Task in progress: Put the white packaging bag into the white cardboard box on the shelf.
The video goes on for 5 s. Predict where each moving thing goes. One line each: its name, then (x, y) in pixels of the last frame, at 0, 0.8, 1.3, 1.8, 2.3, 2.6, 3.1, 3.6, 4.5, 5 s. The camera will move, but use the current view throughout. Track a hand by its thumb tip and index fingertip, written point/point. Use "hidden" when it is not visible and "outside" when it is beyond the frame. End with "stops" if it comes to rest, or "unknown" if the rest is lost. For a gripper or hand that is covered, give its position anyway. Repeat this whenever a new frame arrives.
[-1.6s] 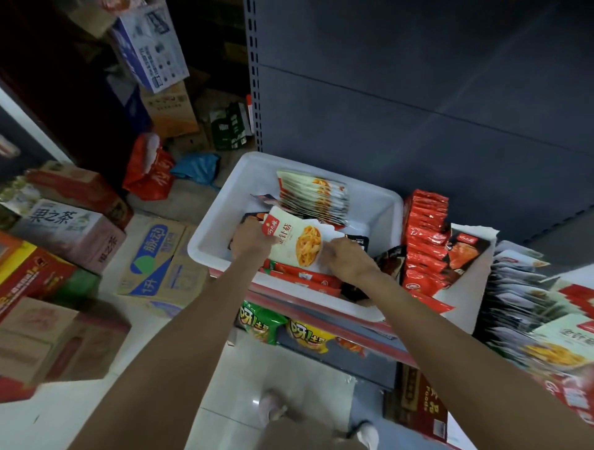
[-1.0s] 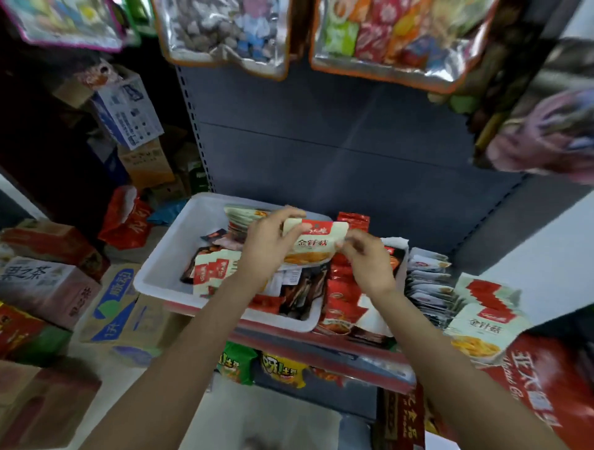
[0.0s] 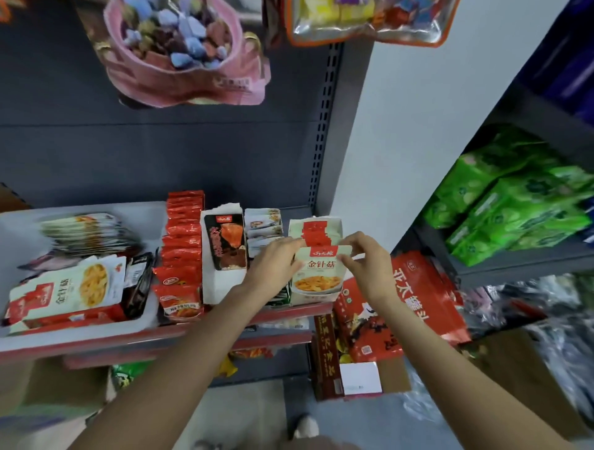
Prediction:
white enoki mushroom snack pouch: (76, 288) (76, 288) (111, 284) (98, 284) (119, 233) (238, 213) (323, 244) (320, 268) stops
white enoki mushroom snack pouch: hidden hidden hidden hidden (72, 292) (72, 292) (72, 292) (72, 292) (72, 292) (92, 289)
left hand: (304, 258)/(308, 242) (96, 255)/(97, 248) (61, 297)/(24, 291) (7, 288)/(8, 275) (35, 209)/(25, 189) (194, 202)/(188, 203) (305, 234)/(304, 224) (303, 255)/(302, 241) (148, 231)/(151, 225) (34, 297)/(26, 305)
right hand: (340, 254)/(341, 249) (137, 256)/(139, 241) (85, 291)/(95, 273) (77, 290)/(86, 272) (108, 222)/(97, 220) (241, 203)/(233, 195) (345, 238)/(344, 229) (340, 249)/(340, 242) (189, 238)/(188, 225) (61, 296)/(69, 270)

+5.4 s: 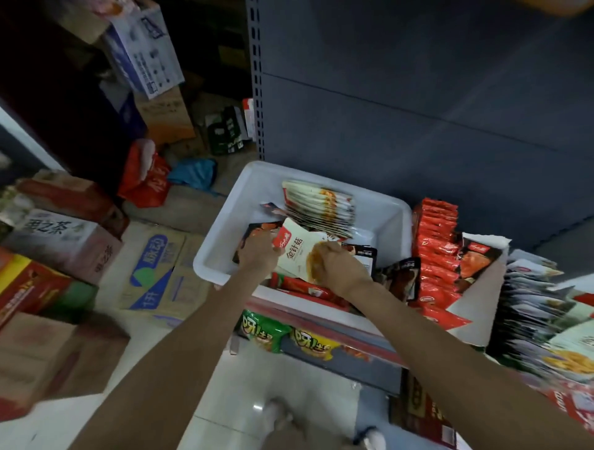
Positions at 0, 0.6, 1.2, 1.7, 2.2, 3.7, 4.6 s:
white enoki mushroom snack pouch: (303, 252) (419, 237) outside (581, 296) (571, 301) hidden hidden
white enoki mushroom snack pouch: hidden (280, 252) (280, 252) (280, 252) (280, 252) (309, 253) outside
left hand: (285, 249)/(275, 245) (412, 217)/(400, 201) outside outside outside (284, 239)/(281, 231) (580, 304)/(566, 277)
right hand: (317, 261)/(316, 248) (457, 238)/(453, 236) outside outside outside (334, 262)/(331, 252) outside

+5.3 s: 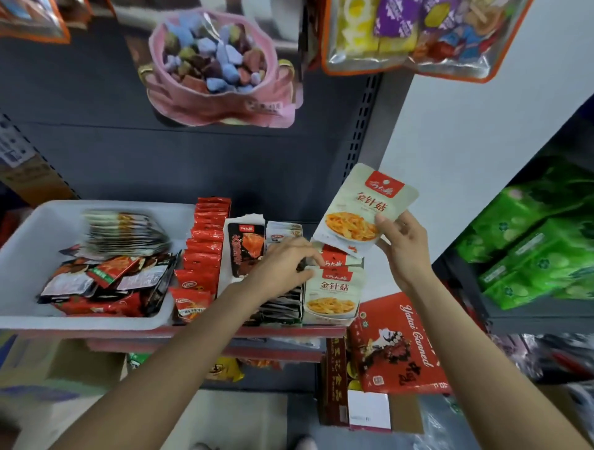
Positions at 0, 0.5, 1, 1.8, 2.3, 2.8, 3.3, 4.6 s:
white enoki mushroom snack pouch: (365, 211) (337, 248) (331, 254) hidden hidden hidden hidden hidden
white enoki mushroom snack pouch: hidden hidden hidden hidden (105, 226) (101, 227) (149, 226) (345, 243)
left hand: (316, 270)/(323, 264) (315, 268)/(323, 261) (312, 271)/(320, 256) (113, 237)/(97, 207) (100, 255)/(90, 217) (82, 232)/(78, 212) (128, 200)/(126, 193) (324, 278)/(326, 254)
right hand: (377, 215)/(372, 204) (357, 235)/(353, 237) (350, 250)/(345, 258) (112, 236)/(127, 207) (120, 225)/(132, 222) (110, 218)/(108, 224) (157, 214)/(164, 217) (363, 250)/(361, 247)

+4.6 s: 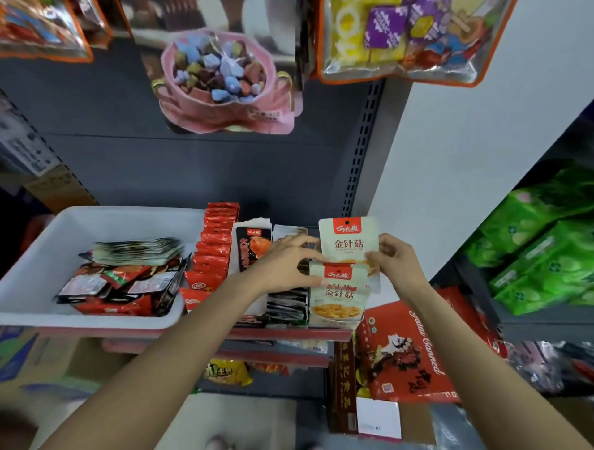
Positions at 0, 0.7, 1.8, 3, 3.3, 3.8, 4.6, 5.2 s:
white enoki mushroom snack pouch: (349, 246) (335, 254) hidden hidden hidden hidden hidden hidden
white enoki mushroom snack pouch: hidden hidden (121, 242) (354, 203) (369, 210) (346, 247) hidden hidden
left hand: (328, 279)/(330, 257) (324, 283)/(322, 244) (108, 257)/(109, 238) (315, 235)/(313, 237) (327, 256)/(325, 253) (323, 259)/(326, 250) (132, 245)/(134, 239) (106, 259)/(108, 246)
right hand: (367, 252)/(365, 250) (350, 249)/(343, 252) (137, 244)/(138, 243) (369, 205)/(366, 193) (382, 215)/(381, 200) (364, 232)/(355, 232) (170, 237)/(168, 234) (140, 246)/(146, 239)

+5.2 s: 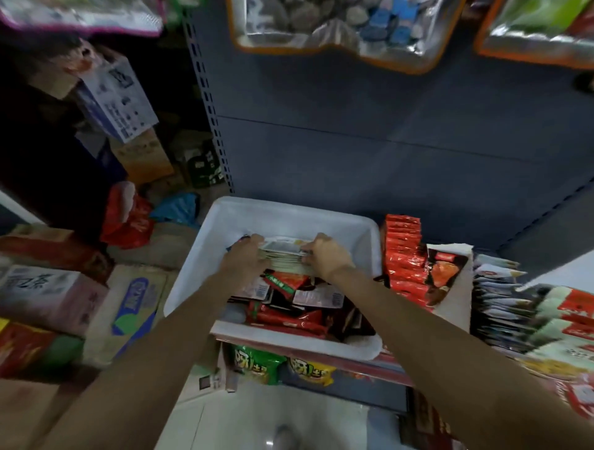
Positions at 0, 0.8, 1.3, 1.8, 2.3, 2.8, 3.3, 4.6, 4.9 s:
white enoki mushroom snack pouch: (283, 246) (424, 258) outside outside outside (578, 305) hidden hidden hidden
white enoki mushroom snack pouch: hidden hidden hidden hidden hidden hidden hidden (387, 263) (573, 264)
left hand: (269, 261)/(265, 245) (401, 252)/(391, 216) (552, 291)/(549, 273) (552, 305)/(549, 283) (550, 297)/(551, 279) (547, 294)/(555, 280) (365, 262)/(363, 251) (370, 261)/(370, 240) (495, 261)/(506, 262)
right hand: (306, 252)/(305, 244) (440, 241)/(431, 230) outside outside outside outside/(588, 299) (413, 276)/(403, 264) (405, 250)/(400, 244) outside

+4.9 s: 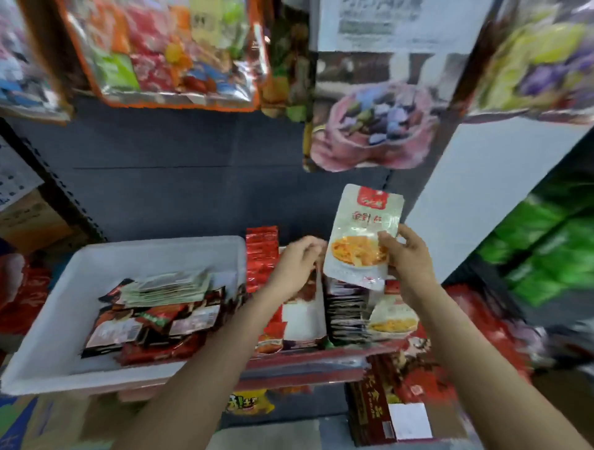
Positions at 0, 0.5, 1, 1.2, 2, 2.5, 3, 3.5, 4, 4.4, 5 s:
white enoki mushroom snack pouch: (363, 236) (438, 218) (402, 258) (399, 263) hidden hidden hidden hidden hidden hidden hidden
white enoki mushroom snack pouch: hidden hidden hidden hidden hidden (157, 281) (161, 268) (322, 257) (434, 218) (406, 251) (398, 261)
left hand: (316, 247)/(327, 246) (363, 272)/(383, 268) (356, 279)/(386, 275) (355, 279)/(382, 272) (239, 265)/(244, 256) (143, 305)/(149, 295) (153, 282)/(110, 267) (302, 257)/(277, 224) (371, 268)/(382, 261) (363, 281)/(385, 272) (360, 273)/(375, 264)
right hand: (379, 232)/(376, 227) (453, 219)/(452, 210) (416, 246)/(419, 242) (413, 254)/(417, 254) (277, 265)/(272, 262) (172, 294)/(180, 262) (198, 262)/(192, 267) (329, 241)/(326, 242) (449, 221)/(450, 222) (420, 263)/(417, 252) (410, 247)/(407, 242)

